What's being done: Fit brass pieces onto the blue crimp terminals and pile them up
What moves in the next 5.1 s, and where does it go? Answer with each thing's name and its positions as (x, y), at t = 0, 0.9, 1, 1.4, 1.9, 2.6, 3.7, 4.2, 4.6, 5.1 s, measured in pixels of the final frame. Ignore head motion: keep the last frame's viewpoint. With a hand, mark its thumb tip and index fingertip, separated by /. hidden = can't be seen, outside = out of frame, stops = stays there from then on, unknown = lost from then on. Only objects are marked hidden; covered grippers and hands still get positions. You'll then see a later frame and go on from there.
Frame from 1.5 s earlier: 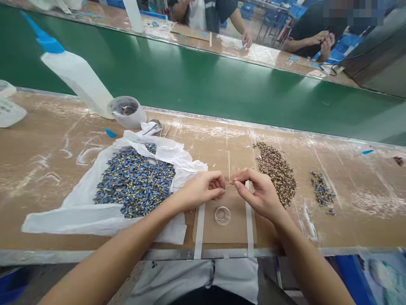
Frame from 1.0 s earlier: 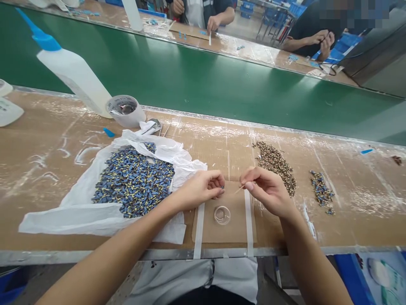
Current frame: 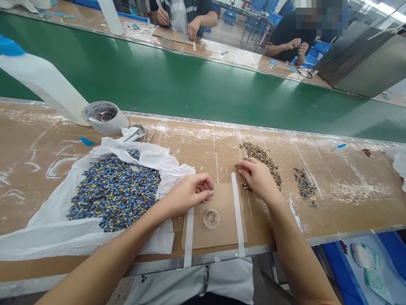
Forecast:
blue crimp terminal: (212, 191) (213, 185) (213, 185) (214, 184) (214, 183) (213, 187) (216, 184) stops
left hand: (214, 193)/(212, 192) (215, 191)/(214, 191) (214, 190)/(214, 190) (215, 189)/(216, 190) (212, 186)/(214, 187) (210, 188)/(210, 192) (213, 188)/(212, 192) (211, 184)/(209, 194) (213, 186)/(206, 198) (211, 189)/(209, 198)
right hand: (243, 169)/(236, 168) (219, 185)/(218, 185) (219, 184)/(217, 184) (218, 183)/(215, 183) (220, 182)/(221, 181) (216, 189)/(218, 190) (217, 186)/(220, 188) (218, 181)/(218, 184) (215, 182)/(222, 193) (213, 185)/(219, 195)

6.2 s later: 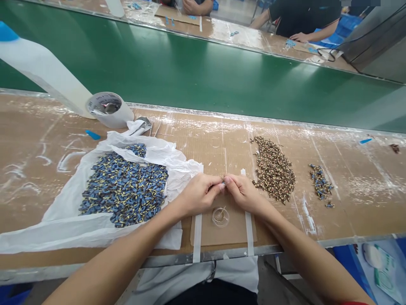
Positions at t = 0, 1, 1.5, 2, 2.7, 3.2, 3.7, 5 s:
blue crimp terminal: (224, 181) (224, 178) (223, 182) (244, 164) hidden hidden hidden hidden
small brass piece: (225, 179) (227, 175) (227, 180) (248, 163) hidden hidden hidden hidden
blue crimp terminal: hidden hidden hidden hidden hidden hidden (191, 159) (220, 179)
left hand: (223, 186)/(220, 197) (224, 178)/(221, 197) (224, 179)/(216, 201) (160, 153)/(150, 169) unknown
right hand: (224, 181)/(228, 194) (236, 170)/(225, 183) (226, 184)/(222, 181) (248, 166)/(246, 165) (317, 167)/(317, 165) (275, 145)/(271, 147) (262, 155)/(258, 158) (225, 185)/(219, 179)

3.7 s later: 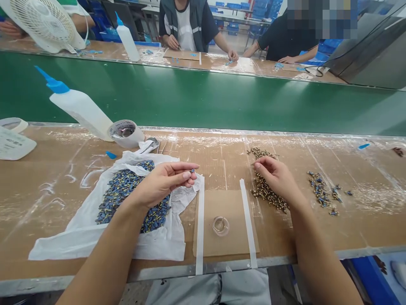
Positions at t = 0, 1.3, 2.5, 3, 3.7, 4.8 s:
wooden toothpick: (222, 224) (222, 224) (222, 221) (234, 194) (231, 184) (230, 187)
blue crimp terminal: (193, 171) (219, 189) (223, 191) stops
left hand: (194, 175)/(198, 169) (222, 191)/(220, 198) (221, 193)/(224, 197) (224, 191)/(229, 194) (224, 190)/(226, 197) (223, 192)/(228, 194)
right hand: (257, 165)/(255, 168) (224, 194)/(218, 188) (224, 224)/(222, 224) (240, 189)/(239, 190) (237, 182)/(236, 183) (235, 188)/(237, 189)

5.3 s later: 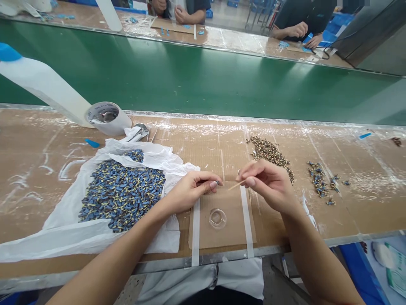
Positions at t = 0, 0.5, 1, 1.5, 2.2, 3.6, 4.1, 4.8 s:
wooden toothpick: (236, 186) (218, 215) stops
left hand: (218, 184)/(224, 187) (218, 180)/(221, 183) (219, 179)/(222, 182) (220, 180)/(222, 180) (219, 179)/(221, 186) (213, 181)/(216, 187) stops
right hand: (243, 184)/(244, 185) (228, 216)/(224, 210) (255, 158)/(253, 155) (259, 151)/(255, 153) (223, 177)/(222, 175) (221, 180)/(222, 182) stops

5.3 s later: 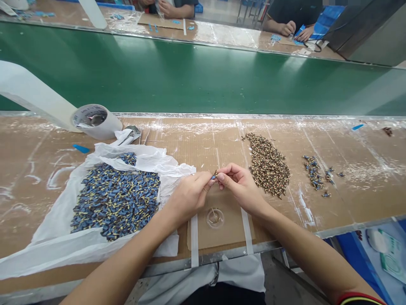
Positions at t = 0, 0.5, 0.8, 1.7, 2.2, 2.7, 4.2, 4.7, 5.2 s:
small brass piece: (216, 174) (218, 176) (218, 177) (217, 179) (219, 183) (216, 180) (213, 174) (217, 178) hidden
left hand: (213, 181)/(210, 190) (216, 183)/(210, 196) (216, 183)/(212, 196) (215, 186)/(213, 195) (218, 187)/(211, 202) (217, 188)/(210, 202) (214, 180)/(207, 193) (214, 185)/(209, 196) (214, 188)/(211, 197)
right hand: (218, 175)/(218, 177) (220, 176)/(224, 189) (218, 177)/(223, 190) (217, 179)/(224, 191) (222, 175)/(225, 192) (216, 183)/(220, 196) (221, 174)/(217, 174) (217, 177)/(223, 189) (215, 182)/(224, 191)

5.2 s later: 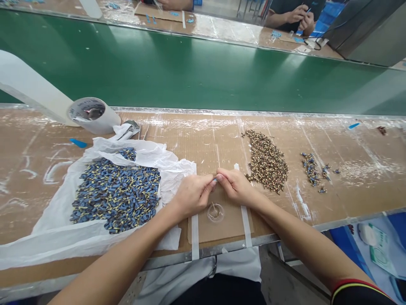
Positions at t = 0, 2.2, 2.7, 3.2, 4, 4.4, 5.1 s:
right hand: (215, 178)/(224, 186) (252, 140)/(253, 149) (235, 154)/(236, 161) (218, 178)/(213, 175) (221, 183)/(228, 187) (215, 211)/(214, 207) (218, 217)/(219, 215)

